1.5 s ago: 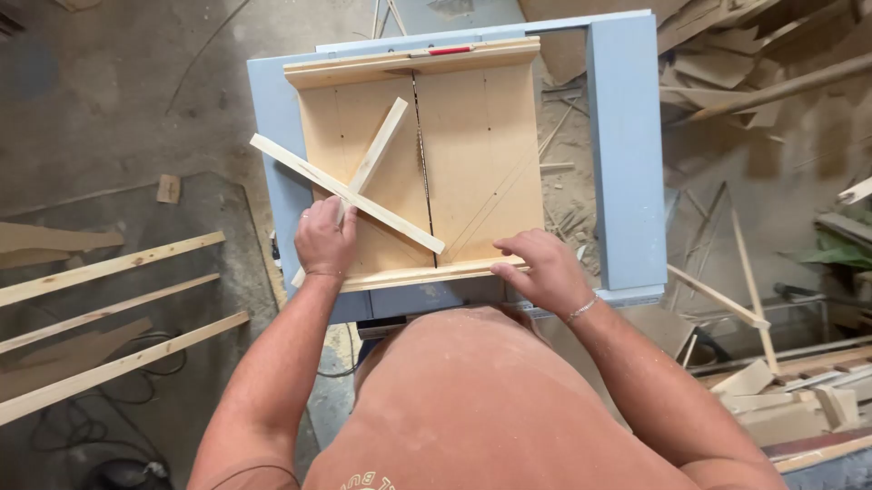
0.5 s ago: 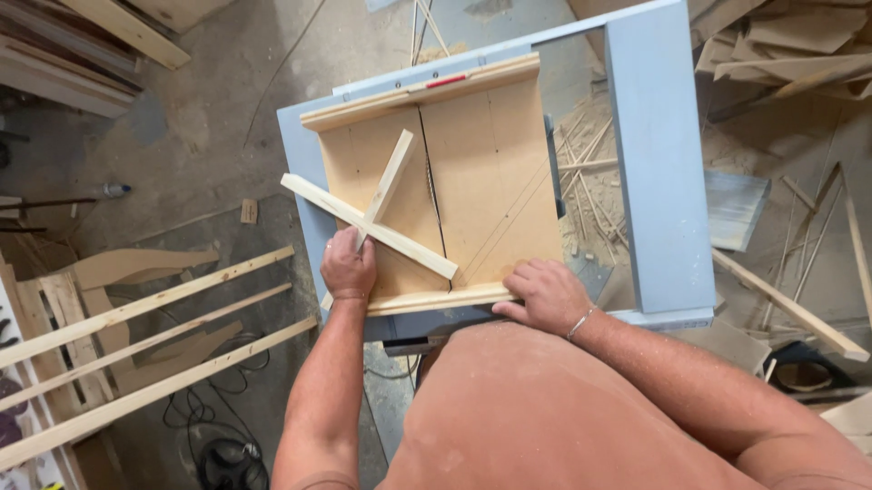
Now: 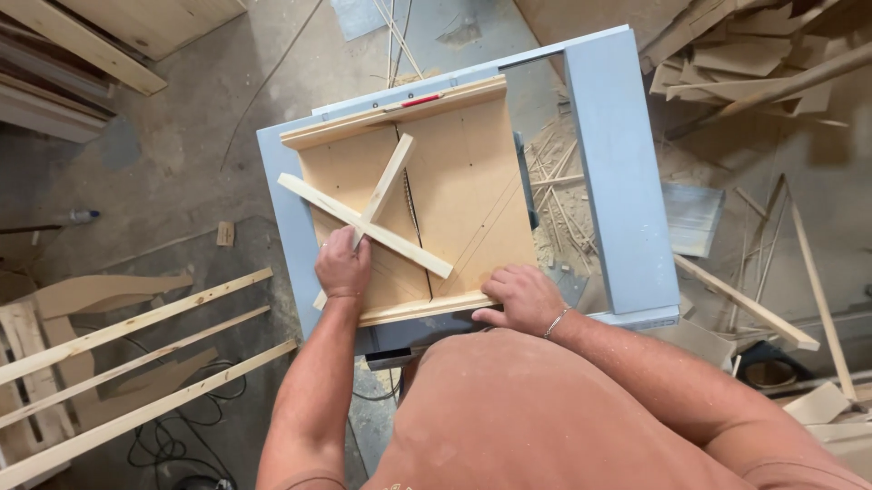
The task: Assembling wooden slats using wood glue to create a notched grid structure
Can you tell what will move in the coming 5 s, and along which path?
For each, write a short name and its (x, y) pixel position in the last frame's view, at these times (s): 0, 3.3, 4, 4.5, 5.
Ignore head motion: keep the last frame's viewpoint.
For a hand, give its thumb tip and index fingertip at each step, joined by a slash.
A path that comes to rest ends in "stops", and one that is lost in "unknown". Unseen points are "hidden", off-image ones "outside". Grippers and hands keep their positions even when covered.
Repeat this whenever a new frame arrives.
plywood crosscut sled: (413, 204) (445, 210) stops
small wooden offcut: hidden outside outside outside (474, 334)
right hand: (476, 317)/(491, 296) outside outside outside (469, 337)/(471, 344)

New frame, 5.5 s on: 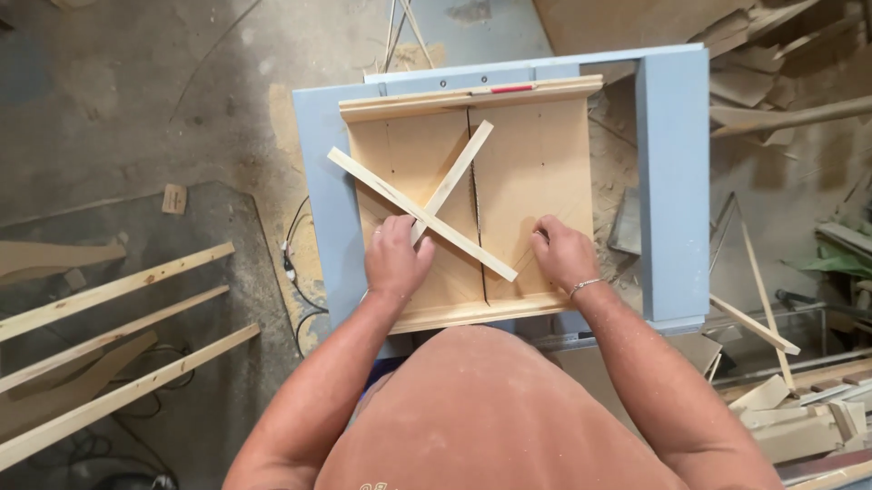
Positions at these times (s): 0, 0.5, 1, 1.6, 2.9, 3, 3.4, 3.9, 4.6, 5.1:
notched wooden slat: (424, 216) (425, 204) (399, 207) (287, 218) (395, 275) (393, 273) (410, 273) (410, 272) (426, 266) (434, 262)
notched wooden slat: (429, 210) (431, 203) (400, 207) (270, 240) (356, 257) (362, 255) (403, 298) (408, 283) (439, 261) (443, 256)
small wooden offcut: (540, 231) (561, 214) (570, 202) (567, 208) (556, 239) stops
left hand: (426, 244)/(414, 224) (425, 232)/(416, 232) (392, 233)/(387, 237) (285, 246)/(306, 243) (381, 252)/(386, 268) (386, 253)/(389, 270) (409, 284)/(409, 297) (412, 280)/(412, 281) (418, 282)/(404, 276) (437, 270)/(426, 250)
right hand: (533, 237)/(536, 237) (549, 218)/(553, 218) (557, 210)/(565, 205) (556, 209)/(562, 207) (416, 309)/(401, 240) (422, 300)/(403, 241) (426, 268)/(429, 243) (433, 253)/(439, 240) (477, 309)/(460, 273) (461, 291)/(455, 260)

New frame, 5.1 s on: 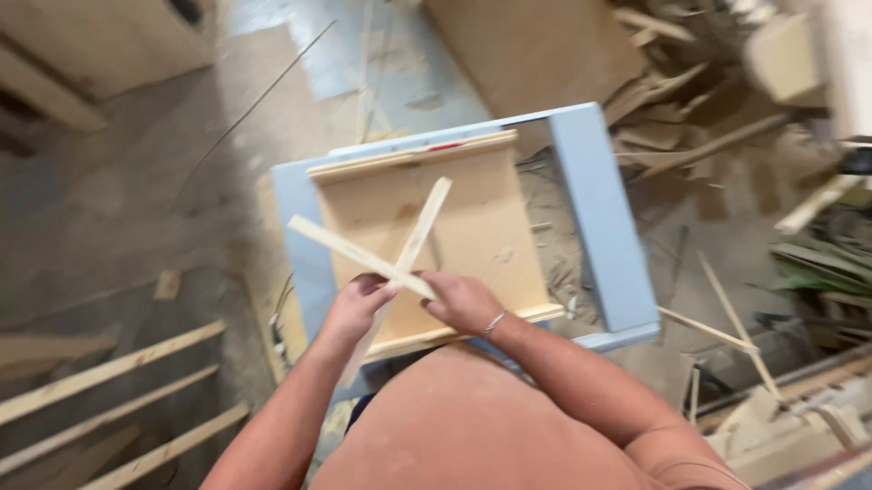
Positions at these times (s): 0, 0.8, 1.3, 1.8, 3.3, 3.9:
notched wooden slat: (395, 275) (479, 241) (488, 244) (432, 277) (426, 281) (426, 281)
notched wooden slat: (402, 268) (358, 284) (369, 316) (386, 333) (376, 336) (376, 336)
left hand: (401, 286)/(392, 275) (370, 301)/(347, 284) (383, 320)/(380, 304) (399, 328)/(392, 323) outside outside
right hand: (424, 303)/(417, 278) (475, 269)/(471, 278) (492, 275)/(499, 261) (445, 288)/(437, 273) outside outside/(190, 465)

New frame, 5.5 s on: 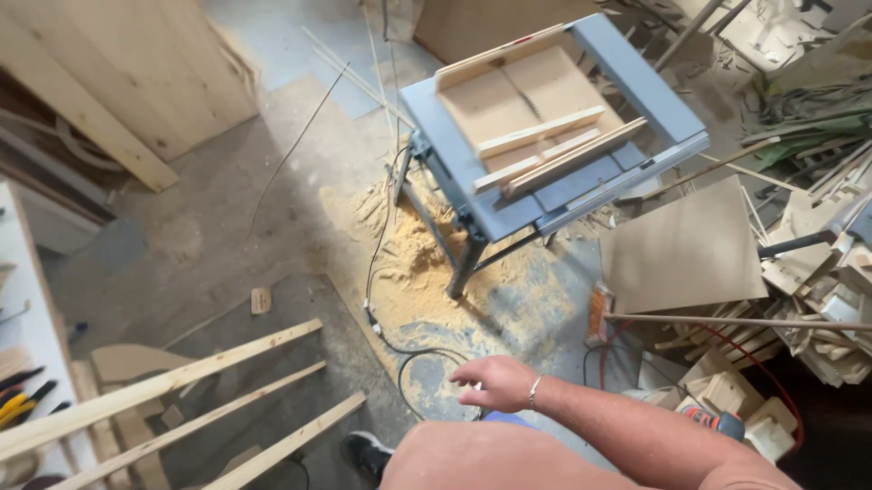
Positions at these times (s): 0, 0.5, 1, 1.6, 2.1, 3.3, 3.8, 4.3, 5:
white wood glue bottle: hidden (628, 293) (753, 159) (705, 72) (619, 117) (604, 117) (606, 114) stops
right hand: (461, 400)/(451, 381) (658, 300)/(664, 257) (764, 172)/(730, 170) (722, 89)/(700, 90) (630, 125)/(612, 118) (614, 132)/(602, 106) (609, 135)/(599, 112) (607, 132)/(601, 104) (615, 121)/(590, 128)

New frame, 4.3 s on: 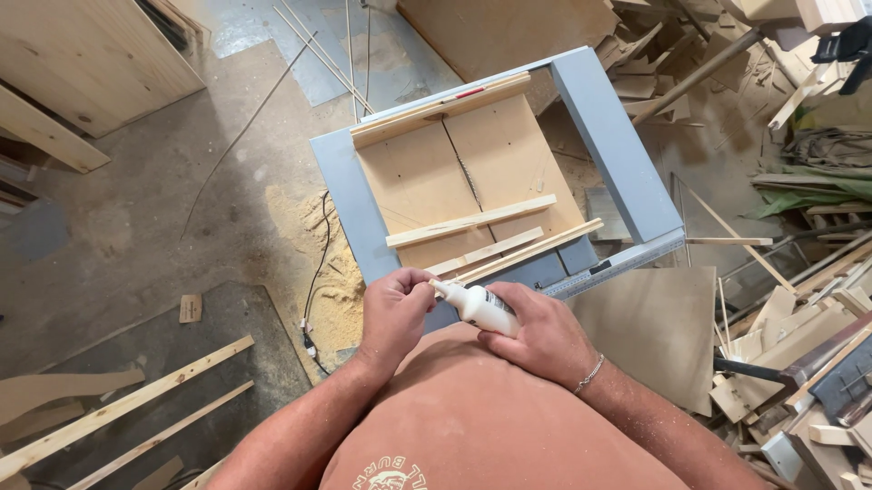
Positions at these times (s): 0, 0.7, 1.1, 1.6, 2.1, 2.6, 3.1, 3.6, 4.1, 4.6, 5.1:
white wood glue bottle: (485, 309) (486, 316) (474, 311) (479, 322) (484, 329) (471, 321) (490, 309) (501, 321) (543, 290) (596, 257) (618, 215)
left hand: (430, 291)/(441, 285) (416, 281)/(405, 255) (424, 275)/(430, 269) (420, 278)/(418, 278) (425, 296)/(429, 294) (410, 290)/(401, 296) (288, 261)/(277, 280) (450, 298)/(451, 289) (486, 278)/(481, 279) (467, 258)/(462, 263) (585, 228)/(584, 216)
right hand: (480, 338)/(485, 289) (489, 331)/(471, 312) (472, 342)/(470, 301) (480, 334)/(465, 320) (492, 331)/(465, 328) (467, 349)/(450, 316) (485, 342)/(474, 308) (502, 342)/(496, 309) (559, 307)/(559, 290) (607, 277)/(596, 247) (610, 227)/(620, 192)

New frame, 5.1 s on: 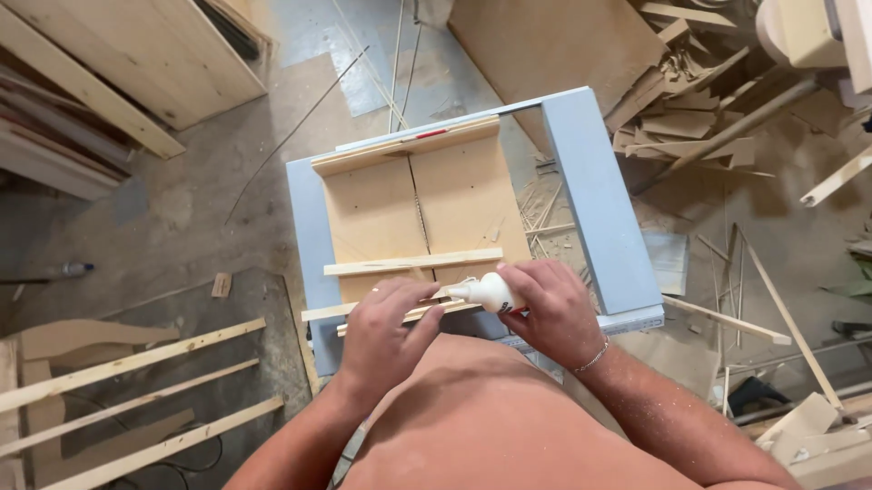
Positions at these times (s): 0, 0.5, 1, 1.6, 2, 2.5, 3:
white wood glue bottle: (499, 293) (480, 296) (434, 326) (421, 313) (428, 312) (449, 329) (479, 330)
left hand: (435, 305)/(436, 293) (432, 301)/(426, 308) (385, 334)/(386, 340) (283, 343)/(292, 351) (352, 339)/(357, 313) (395, 327)/(385, 333) (315, 305)/(310, 295)
right hand: (494, 302)/(498, 269) (498, 301)/(482, 276) (459, 319)/(438, 303) (434, 319)/(415, 293) (436, 318)/(418, 291) (465, 356)/(444, 318) (472, 364)/(461, 315)

